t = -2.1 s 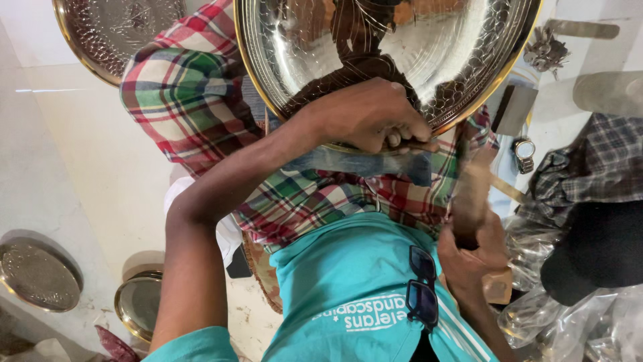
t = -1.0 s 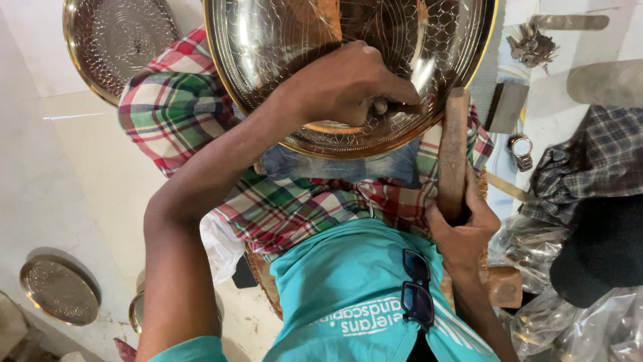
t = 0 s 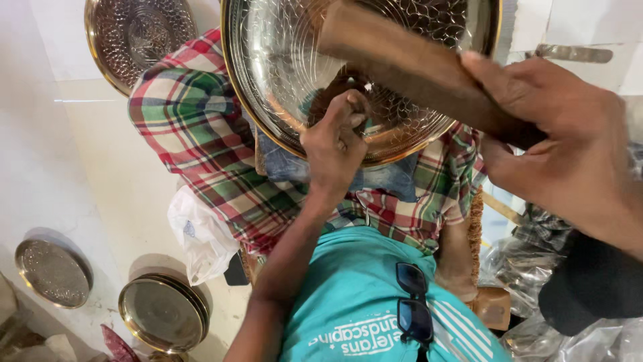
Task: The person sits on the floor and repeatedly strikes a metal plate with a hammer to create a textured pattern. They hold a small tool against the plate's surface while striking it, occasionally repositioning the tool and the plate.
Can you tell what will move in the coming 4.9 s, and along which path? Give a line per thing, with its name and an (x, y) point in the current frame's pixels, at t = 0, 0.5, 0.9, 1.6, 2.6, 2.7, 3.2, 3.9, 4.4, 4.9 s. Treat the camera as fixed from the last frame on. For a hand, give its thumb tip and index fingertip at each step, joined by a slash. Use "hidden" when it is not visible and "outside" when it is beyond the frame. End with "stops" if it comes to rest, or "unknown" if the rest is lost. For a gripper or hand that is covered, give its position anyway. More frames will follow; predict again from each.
wooden striking stick: (432, 78) (415, 76) (432, 122) (464, 184) (442, 146) (469, 134) (436, 97) (398, 83) (410, 72) (456, 131)
small metal punch: (355, 106) (350, 106) (365, 113) (394, 134) (382, 116) (391, 117) (349, 111) (338, 118) (354, 111) (379, 121)
left hand: (352, 130)/(355, 97) (342, 120)/(349, 98) (350, 127)/(377, 98) (374, 140)/(394, 130) (378, 134)/(395, 105) (357, 126)/(391, 104) (341, 133)/(350, 103) (335, 133)/(342, 114) (343, 137)/(351, 101) (346, 137)/(379, 106)
right hand: (487, 143)/(469, 53) (468, 138)/(449, 52) (472, 173)/(478, 107) (449, 216)/(468, 193) (460, 189)/(482, 146) (470, 185)/(499, 138) (483, 157)/(473, 77) (461, 122)/(401, 57) (457, 129)/(425, 52) (473, 186)/(495, 131)

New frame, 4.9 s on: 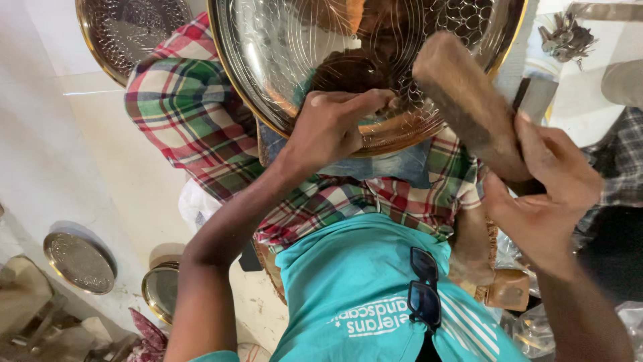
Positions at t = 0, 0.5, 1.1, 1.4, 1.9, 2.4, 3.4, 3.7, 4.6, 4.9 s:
wooden striking stick: (474, 113) (448, 172) (474, 143) (464, 98) (434, 87) (427, 80) (413, 83) (421, 84) (462, 181) (485, 169)
small metal punch: (390, 104) (406, 121) (372, 90) (380, 92) (351, 111) (353, 124) (351, 123) (359, 123) (414, 134) (346, 116)
left hand: (354, 122)/(388, 88) (388, 125)/(403, 114) (352, 108)/(376, 78) (348, 115)/(376, 78) (352, 123)/(356, 89) (349, 128)/(346, 99) (346, 124)/(350, 108) (352, 123)/(359, 107) (386, 129)/(414, 129) (361, 115)/(362, 96)
right hand: (492, 172)/(519, 111) (450, 216)/(476, 180) (448, 188)/(483, 146) (467, 154)/(491, 99) (507, 126)/(453, 56) (500, 109)/(431, 44) (478, 108)/(400, 44) (485, 114)/(426, 42) (453, 219)/(480, 192) (447, 204)/(485, 171)

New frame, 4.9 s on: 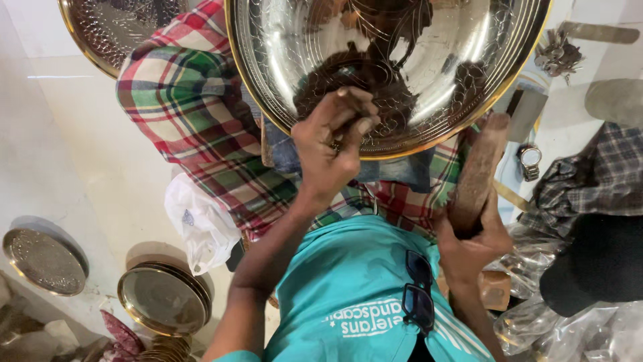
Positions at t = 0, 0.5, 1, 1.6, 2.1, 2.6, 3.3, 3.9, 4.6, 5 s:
large gold-rimmed engraved metal plate: (386, 38) (386, 38) (386, 38) (386, 38) (386, 38) (386, 38) (386, 38) (386, 38) (371, 43) (385, 30)
wooden striking stick: (478, 175) (425, 70) (421, 96) (566, 181) (476, 155) (461, 164) (433, 122) (448, 134) (478, 142) (463, 154)
small metal punch: (350, 119) (358, 107) (348, 141) (365, 124) (424, 116) (420, 131) (394, 116) (345, 123) (266, 145) (224, 154)
left hand: (365, 119)/(367, 99) (349, 134)/(361, 99) (350, 128)/(360, 113) (379, 122)/(384, 104) (400, 122)/(430, 116) (387, 124)/(419, 131) (382, 117)/(406, 115) (359, 121)/(359, 107) (271, 130)/(268, 123) (222, 118)/(221, 109)
right hand: (442, 208)/(479, 178) (472, 131)/(469, 59) (481, 107)/(415, 46) (475, 172)/(526, 151) (444, 201)/(488, 160) (437, 193)/(478, 174) (423, 172)/(454, 135) (415, 170)/(424, 148) (430, 146)/(450, 136) (420, 148)/(440, 137)

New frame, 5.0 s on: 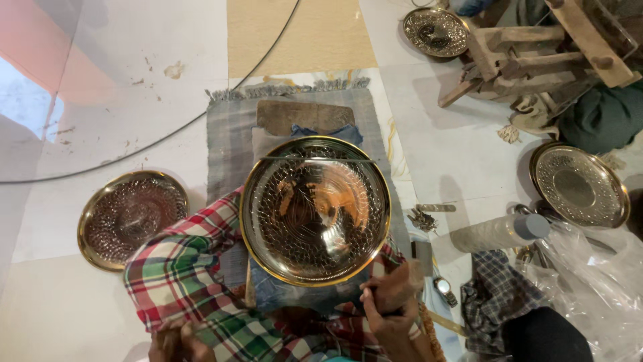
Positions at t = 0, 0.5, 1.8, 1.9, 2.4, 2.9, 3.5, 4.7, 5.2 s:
wooden striking stick: (398, 287) (387, 244) (339, 223) (362, 227) (364, 214) (407, 292) (433, 348) (407, 310) (417, 297)
small metal punch: (177, 342) (304, 251) (310, 261) (314, 274) (335, 251) (354, 264) (366, 288) (368, 276) (363, 269)
left hand: (183, 301)/(182, 292) (314, 252)/(312, 235) (312, 273)/(312, 259) (311, 273)/(313, 257) (325, 279)/(334, 254) (336, 275)/(358, 264) (341, 282)/(354, 277) (342, 276)/(355, 270) (345, 273)/(362, 267)
right hand: (366, 289)/(377, 276) (374, 282)/(378, 270) (373, 245)/(334, 213) (388, 249)/(337, 225) (400, 256)/(384, 207) (423, 331)/(422, 288) outside/(429, 343) (401, 349)/(419, 316) (407, 332)/(422, 298)

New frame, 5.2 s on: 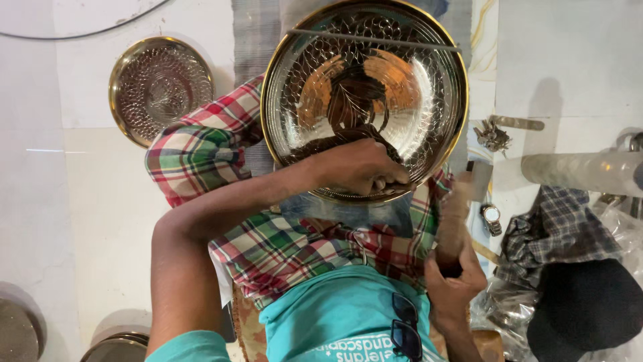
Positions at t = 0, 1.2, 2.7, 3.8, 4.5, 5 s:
wooden striking stick: (453, 223) (437, 92) (460, 179) (443, 226) (456, 170) (420, 139)
small metal punch: (401, 186) (348, 156) (390, 164) (408, 181) (401, 164) (354, 159)
left hand: (380, 187)/(400, 184) (354, 171)/(357, 155) (374, 178)/(397, 166) (384, 179)/(395, 174) (376, 176)/(398, 165) (359, 182)/(360, 165)
right hand: (432, 252)/(459, 225) (443, 147)/(449, 83) (459, 229)/(467, 182) (427, 265)/(456, 234) (464, 209)/(481, 166) (458, 184)/(444, 134)

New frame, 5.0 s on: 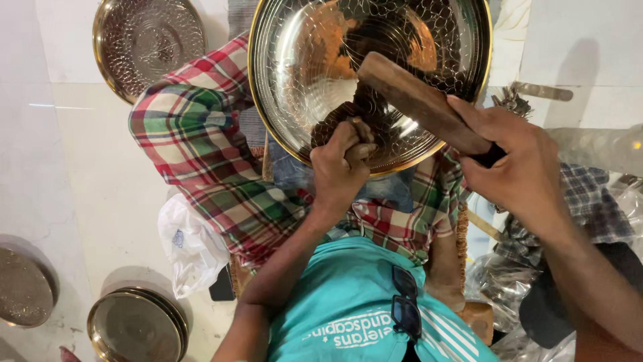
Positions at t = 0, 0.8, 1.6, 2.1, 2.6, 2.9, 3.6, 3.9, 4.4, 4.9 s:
wooden striking stick: (430, 109) (409, 83) (468, 86) (455, 159) (461, 197) (460, 196) (479, 200) (467, 173) (447, 126) (441, 111)
small metal punch: (357, 128) (363, 131) (405, 128) (415, 152) (415, 164) (404, 136) (425, 158) (420, 136) (390, 132) (368, 129)
left hand: (361, 152)/(363, 134) (362, 159)/(368, 141) (381, 150)/(394, 142) (391, 158)/(409, 152) (388, 162)/(406, 160) (397, 143)/(424, 139) (403, 148)/(411, 151) (393, 142)/(416, 140) (378, 149)/(398, 124) (363, 141)/(370, 132)
right hand: (467, 160)/(457, 103) (460, 132)/(417, 77) (465, 158)/(472, 100) (456, 202)/(484, 162) (440, 229)/(475, 200) (430, 229)/(467, 198) (443, 227)/(479, 199) (472, 211)/(504, 175) (483, 158)/(475, 98) (483, 145)/(449, 90)

